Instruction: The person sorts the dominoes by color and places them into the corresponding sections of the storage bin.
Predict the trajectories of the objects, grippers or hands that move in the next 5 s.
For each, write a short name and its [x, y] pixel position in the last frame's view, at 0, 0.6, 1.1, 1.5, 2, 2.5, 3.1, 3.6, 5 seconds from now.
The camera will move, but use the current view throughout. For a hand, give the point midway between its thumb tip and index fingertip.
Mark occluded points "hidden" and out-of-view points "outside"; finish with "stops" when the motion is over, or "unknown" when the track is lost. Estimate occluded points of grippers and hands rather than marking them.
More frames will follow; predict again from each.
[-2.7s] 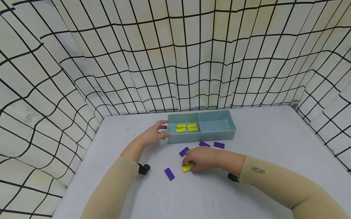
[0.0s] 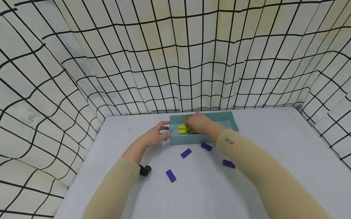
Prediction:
purple domino: [221, 147] [221, 147] [221, 147] [221, 147] [221, 147] [220, 146] [220, 148] [221, 145] [213, 125]
right hand: [182, 128] [180, 126] [192, 128] [208, 139] [216, 146] [213, 148] [212, 149] [212, 147] [204, 127]

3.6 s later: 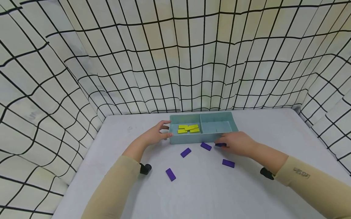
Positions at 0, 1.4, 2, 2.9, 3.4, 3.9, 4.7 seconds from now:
purple domino: [220, 145] [213, 125] [209, 126] stops
right hand: [212, 147] [204, 127] [201, 127] [201, 125] [208, 132] [211, 144] [217, 161]

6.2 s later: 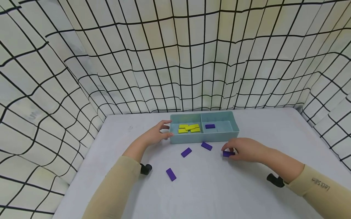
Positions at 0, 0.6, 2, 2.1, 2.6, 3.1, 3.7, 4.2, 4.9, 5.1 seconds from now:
purple domino: [229, 154] [228, 141] [220, 124] stops
right hand: [219, 155] [219, 143] [212, 126] [212, 126] [211, 125] [210, 124] [211, 130] [210, 140] [203, 149] [201, 149]

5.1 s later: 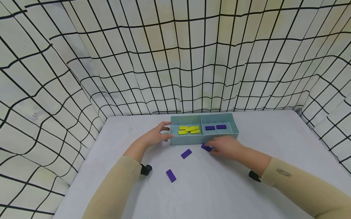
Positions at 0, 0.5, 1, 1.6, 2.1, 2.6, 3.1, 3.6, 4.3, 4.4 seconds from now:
purple domino: [207, 148] [206, 148] [205, 149] [205, 146] [213, 134] [215, 128] [213, 131] stops
right hand: [202, 150] [198, 150] [197, 150] [197, 148] [205, 136] [207, 130] [206, 132] [205, 132] [205, 129] [205, 129]

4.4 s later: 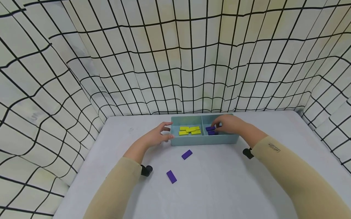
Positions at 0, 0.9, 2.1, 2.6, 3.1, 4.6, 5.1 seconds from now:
purple domino: [187, 155] [187, 155] [187, 155] [187, 155] [187, 155] [191, 144] [211, 133]
right hand: [206, 129] [208, 135] [191, 151] [184, 155] [179, 157] [184, 146] [202, 134]

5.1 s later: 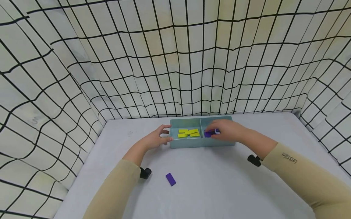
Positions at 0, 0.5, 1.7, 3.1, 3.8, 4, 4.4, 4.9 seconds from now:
purple domino: [210, 134] [220, 132] stops
right hand: [201, 135] [212, 132] [214, 133] [214, 130] [202, 142] [196, 149] [183, 161] [170, 171]

